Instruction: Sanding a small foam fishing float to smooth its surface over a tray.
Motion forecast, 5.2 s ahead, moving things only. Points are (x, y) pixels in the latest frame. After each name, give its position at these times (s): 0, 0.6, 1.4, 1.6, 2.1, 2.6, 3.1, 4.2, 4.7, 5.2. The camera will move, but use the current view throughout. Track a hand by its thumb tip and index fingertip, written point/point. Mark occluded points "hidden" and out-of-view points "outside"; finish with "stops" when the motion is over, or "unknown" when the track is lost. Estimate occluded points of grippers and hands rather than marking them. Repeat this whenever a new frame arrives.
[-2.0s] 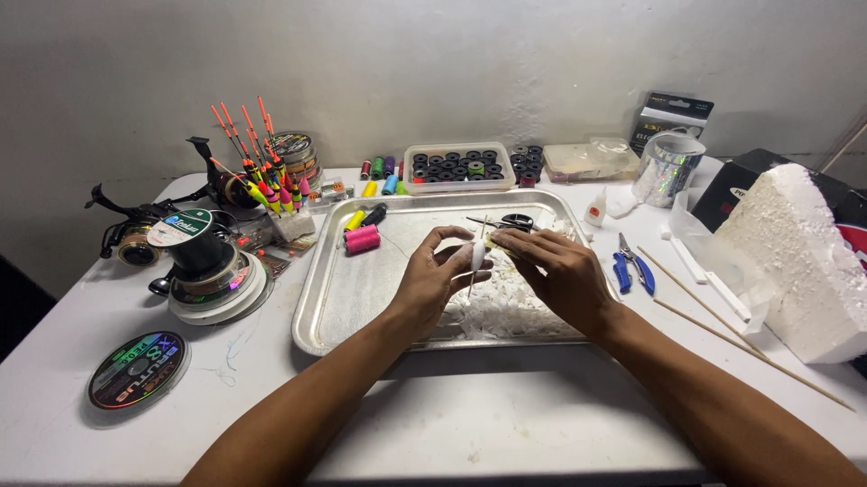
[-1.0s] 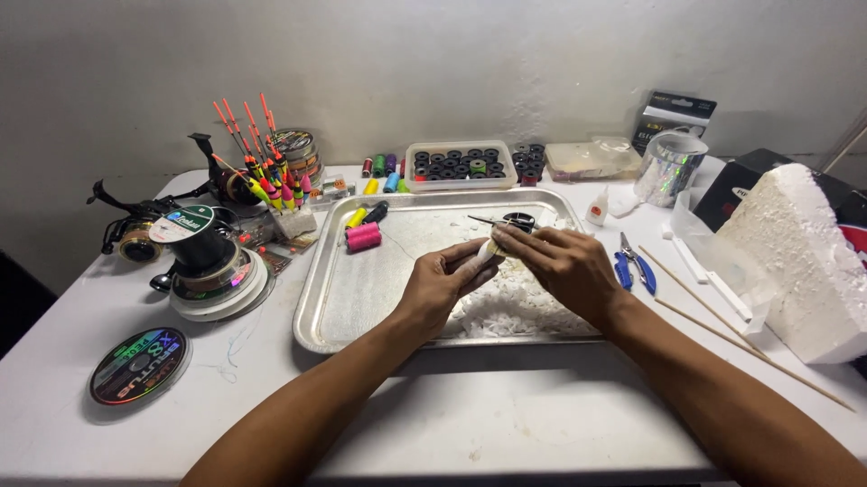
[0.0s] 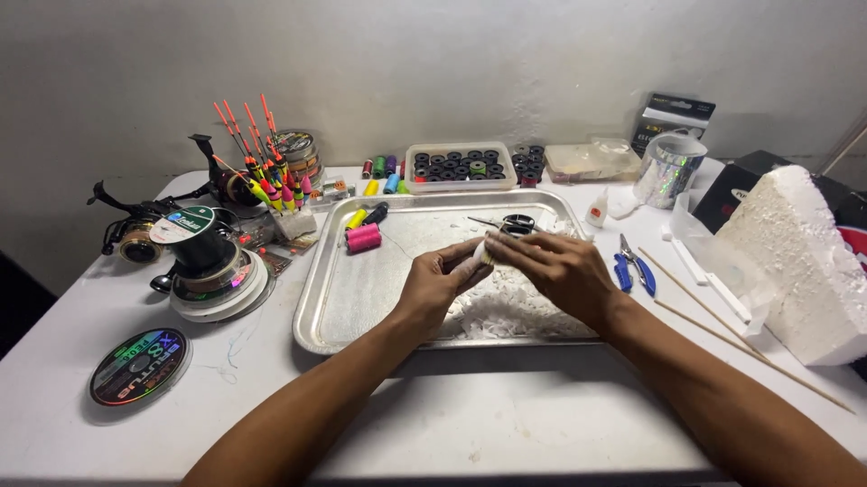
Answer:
right hand: (510, 256)/(491, 248) (510, 261)/(486, 253) (511, 264)/(490, 257) (506, 270)/(483, 263) (508, 270)/(485, 263) (508, 269)/(484, 261) (511, 262)/(489, 257) (518, 250)/(495, 236) (517, 253)/(492, 240) (515, 255)/(492, 246)

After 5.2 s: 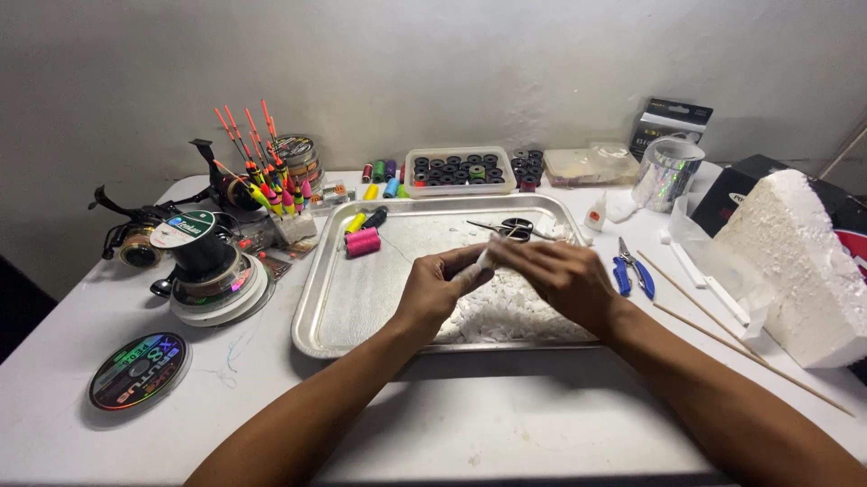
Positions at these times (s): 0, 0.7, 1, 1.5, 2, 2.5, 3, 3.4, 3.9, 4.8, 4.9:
white foam float on a thin stick: (485, 257) (487, 254) (490, 257) (491, 264) (492, 263) (488, 264) (487, 267) (484, 275) (481, 279) (484, 269) (483, 276)
small piece of sandpaper: (494, 254) (536, 218) (504, 237) (501, 241) (512, 240) (498, 257) (493, 265) (485, 283) (481, 288) (492, 264) (484, 284)
left hand: (485, 264)/(490, 242) (480, 263)/(490, 241) (482, 265)/(491, 247) (490, 276)/(490, 256) (491, 278)/(491, 253) (483, 278)/(485, 255) (489, 283)/(490, 258) (493, 290)/(491, 259) (482, 283)/(481, 259) stops
right hand: (513, 259)/(491, 250) (543, 239)/(528, 226) (502, 247)/(497, 247) (501, 247)/(496, 245) (515, 245)/(507, 217) (521, 256)/(496, 248) (511, 263)/(493, 255) (504, 277)/(483, 269) (506, 283)/(483, 276) (513, 265)/(488, 255) (508, 274)/(484, 266)

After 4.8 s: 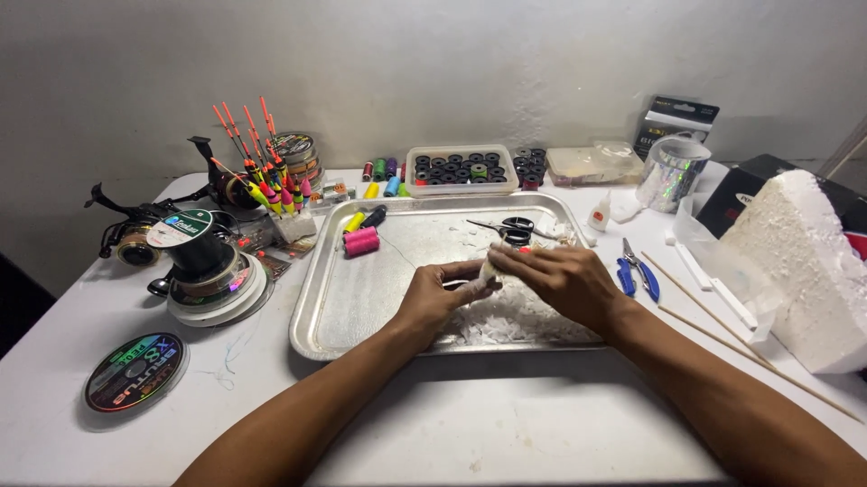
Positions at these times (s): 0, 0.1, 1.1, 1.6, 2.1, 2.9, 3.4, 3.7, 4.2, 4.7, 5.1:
small piece of sandpaper: (496, 265) (488, 286) hidden hidden hidden (495, 257) (496, 261) (491, 275) (502, 257) (513, 238) (523, 266)
left hand: (495, 286)/(492, 262) (492, 285)/(489, 260) (487, 283)/(483, 258) (487, 282)/(485, 257) (491, 281)/(487, 255) (488, 282)/(490, 256) (490, 278)/(494, 254) (493, 280)/(492, 256) (484, 275)/(485, 253) stops
right hand: (517, 266)/(492, 257) (512, 275)/(488, 267) (510, 284)/(483, 277) (510, 283)/(487, 276) (509, 281)/(486, 275) (519, 260)/(493, 248) (517, 266)/(494, 254) (512, 276)/(486, 268) (509, 286)/(485, 278) (536, 258)/(514, 240) (517, 256)/(500, 243)

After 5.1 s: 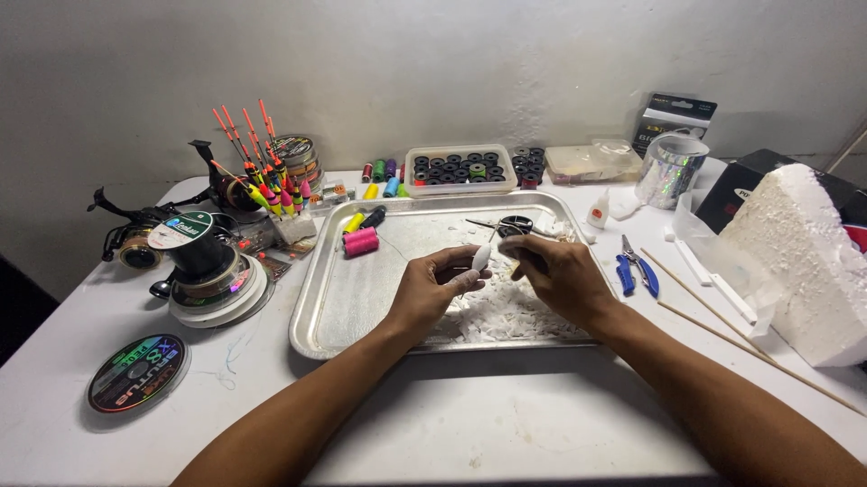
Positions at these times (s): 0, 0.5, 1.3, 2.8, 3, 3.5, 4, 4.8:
small piece of sandpaper: (519, 265) (516, 257) (518, 258) (511, 238) (495, 244) (481, 262) stops
left hand: (479, 274)/(480, 248) (480, 273)/(476, 251) (447, 278)/(436, 284) (480, 273)/(476, 249) (486, 280)/(480, 254) stops
right hand: (513, 255)/(496, 242) (485, 257)/(482, 255) (491, 262)/(493, 260) (515, 245)/(507, 213) (510, 247)/(490, 242) (500, 267)/(478, 258) stops

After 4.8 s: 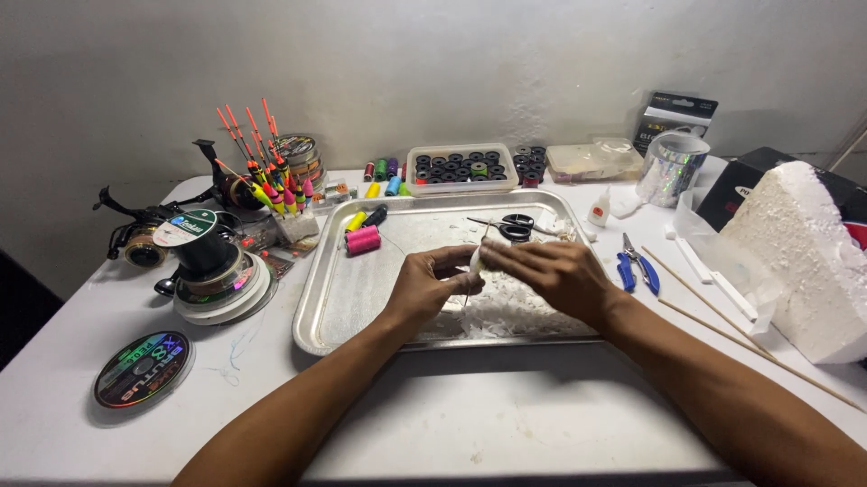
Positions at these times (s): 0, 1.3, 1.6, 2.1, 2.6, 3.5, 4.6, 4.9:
small piece of sandpaper: (486, 254) (493, 260) (486, 261) (484, 265) (488, 252) (485, 266) (484, 271) (483, 273)

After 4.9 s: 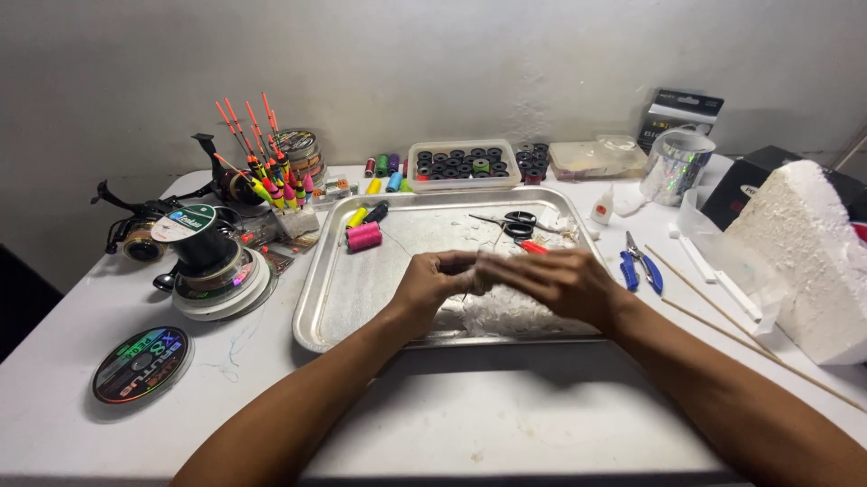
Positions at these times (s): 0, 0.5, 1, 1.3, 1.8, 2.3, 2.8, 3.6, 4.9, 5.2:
small piece of sandpaper: (485, 273) (489, 264) (485, 294) (507, 254) (491, 262) (489, 264) (490, 259) (489, 259) (491, 257) (483, 279)
right hand: (505, 278)/(483, 267) (508, 270)/(487, 260) (508, 293)/(480, 287) (527, 263)/(504, 253) (519, 257)/(491, 249) (518, 270)/(490, 259) (517, 265)/(490, 254) (516, 268)/(490, 258) (513, 264)/(491, 256) (507, 279)/(479, 274)

